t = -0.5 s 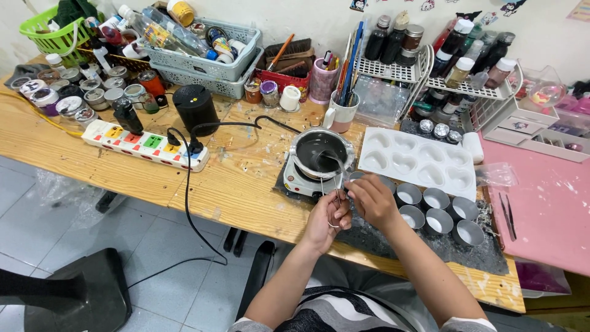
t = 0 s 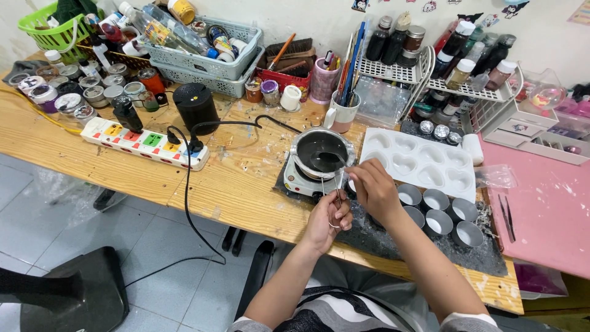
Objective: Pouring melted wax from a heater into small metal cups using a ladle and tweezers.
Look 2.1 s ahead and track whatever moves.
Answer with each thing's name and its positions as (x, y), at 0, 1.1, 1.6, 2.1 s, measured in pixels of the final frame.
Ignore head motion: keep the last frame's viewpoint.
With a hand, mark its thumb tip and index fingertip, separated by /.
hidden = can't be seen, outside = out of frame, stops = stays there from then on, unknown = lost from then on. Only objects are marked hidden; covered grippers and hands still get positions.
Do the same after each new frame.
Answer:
small metal ladle: (339, 161) (334, 160) (329, 155) (344, 155)
right hand: (351, 173)/(350, 169) (347, 155)/(344, 155) (336, 149)/(334, 149) (361, 157)/(355, 156)

